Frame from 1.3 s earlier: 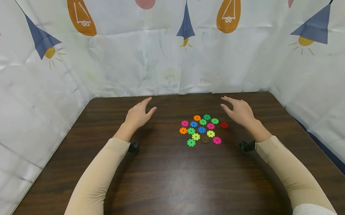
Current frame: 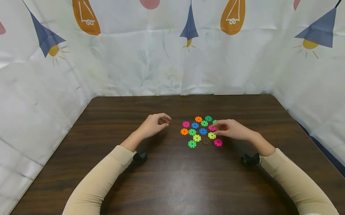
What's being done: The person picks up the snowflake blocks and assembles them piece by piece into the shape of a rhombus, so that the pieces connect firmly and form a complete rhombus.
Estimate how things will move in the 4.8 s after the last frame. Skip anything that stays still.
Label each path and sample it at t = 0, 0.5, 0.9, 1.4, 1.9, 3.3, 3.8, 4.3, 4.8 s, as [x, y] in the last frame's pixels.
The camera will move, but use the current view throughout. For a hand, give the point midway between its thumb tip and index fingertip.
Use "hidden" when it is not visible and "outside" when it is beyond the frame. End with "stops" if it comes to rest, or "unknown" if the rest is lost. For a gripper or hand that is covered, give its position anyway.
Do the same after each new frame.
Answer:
orange snowflake block: [184, 132] [184, 132] [184, 132] [184, 132] [185, 131] [185, 119] [189, 119] [188, 121] [190, 123]
yellow snowflake block: [212, 136] [212, 136] [212, 136] [212, 136] [212, 136] [209, 124] [204, 118] [199, 119] [198, 120]
left hand: [164, 123] [171, 129] [176, 130] [180, 131] [180, 132] [181, 120] [185, 118] [185, 119] [186, 122]
right hand: [209, 132] [208, 136] [208, 137] [208, 137] [208, 137] [204, 125] [199, 118] [194, 120] [195, 120]

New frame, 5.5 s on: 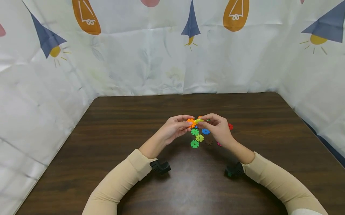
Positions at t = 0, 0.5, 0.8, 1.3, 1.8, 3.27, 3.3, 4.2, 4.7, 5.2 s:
orange snowflake block: [191, 123] [192, 124] [191, 124] [187, 122] [185, 123] [184, 124] [184, 124] [182, 125] stops
yellow snowflake block: [198, 121] [197, 122] [197, 122] [193, 121] [191, 120] [190, 121] [190, 121] [189, 122] stops
blue snowflake block: [206, 131] [206, 131] [206, 131] [206, 131] [206, 131] [206, 131] [206, 131] [202, 122] [199, 121] [198, 122]
left hand: [188, 122] [188, 122] [188, 123] [183, 121] [181, 121] [180, 122] [180, 122] [179, 123] [180, 124] [181, 125]
right hand: [196, 122] [194, 123] [193, 122] [195, 122] [198, 130] [202, 132] [202, 132] [199, 122] [196, 121] [194, 122]

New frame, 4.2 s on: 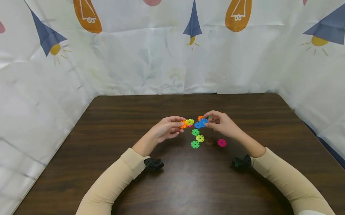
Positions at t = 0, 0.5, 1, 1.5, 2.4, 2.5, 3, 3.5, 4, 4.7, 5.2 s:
orange snowflake block: [183, 125] [184, 126] [185, 127] [185, 127] [186, 129] [186, 129] [186, 131] [182, 133] [178, 131] stops
yellow snowflake block: [190, 122] [191, 124] [191, 125] [191, 125] [192, 126] [192, 126] [191, 128] [186, 128] stops
blue snowflake block: [203, 122] [201, 122] [199, 122] [198, 123] [199, 125] [199, 125] [197, 126] [193, 125] [189, 125] stops
right hand: [200, 122] [197, 121] [195, 123] [194, 123] [194, 124] [194, 123] [192, 124] [193, 123] [207, 119] stops

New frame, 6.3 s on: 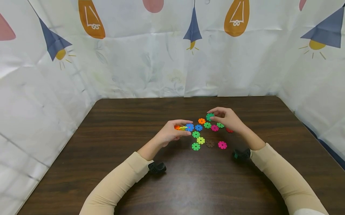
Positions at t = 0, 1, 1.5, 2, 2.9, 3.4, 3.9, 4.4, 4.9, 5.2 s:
dark green snowflake block: [210, 117] [203, 122] [201, 124] [199, 126] [198, 126] [196, 125] [195, 126] [197, 127] [196, 127] [194, 125]
right hand: [205, 116] [199, 123] [197, 125] [197, 127] [195, 127] [197, 124] [205, 124] [210, 127] stops

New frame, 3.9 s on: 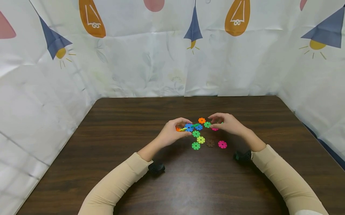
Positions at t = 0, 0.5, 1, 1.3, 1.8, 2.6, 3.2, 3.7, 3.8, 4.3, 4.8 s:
pink snowflake block: [215, 128] [215, 128] [214, 127] [215, 127] [216, 127] [207, 118] [203, 119] [201, 121] stops
right hand: [206, 123] [210, 127] [209, 128] [210, 128] [210, 126] [201, 116] [197, 117] [195, 120] [194, 120] [193, 117] [195, 120]

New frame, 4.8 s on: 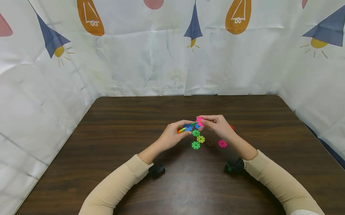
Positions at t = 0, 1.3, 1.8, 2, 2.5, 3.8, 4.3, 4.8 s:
orange snowflake block: [180, 131] [180, 131] [180, 139] [178, 138] [174, 136] [173, 135] [173, 136] [172, 139]
yellow snowflake block: [183, 130] [183, 129] [181, 130] [179, 130] [177, 131] [176, 131] [177, 132] [178, 135]
blue snowflake block: [189, 128] [190, 127] [188, 128] [185, 127] [181, 124] [182, 127] [182, 127] [183, 131]
dark green snowflake block: [194, 124] [195, 124] [193, 124] [190, 123] [185, 120] [185, 120] [186, 121] [187, 125]
pink snowflake block: [200, 121] [200, 121] [197, 120] [194, 119] [189, 116] [190, 117] [191, 118] [193, 122]
light green snowflake block: [207, 124] [207, 124] [207, 124] [207, 124] [207, 124] [209, 122] [206, 115] [201, 114]
left hand: [188, 129] [190, 127] [187, 124] [185, 123] [180, 120] [180, 118] [181, 119] [184, 123]
right hand: [195, 119] [194, 120] [191, 118] [194, 115] [201, 120] [204, 121] [201, 114] [196, 112]

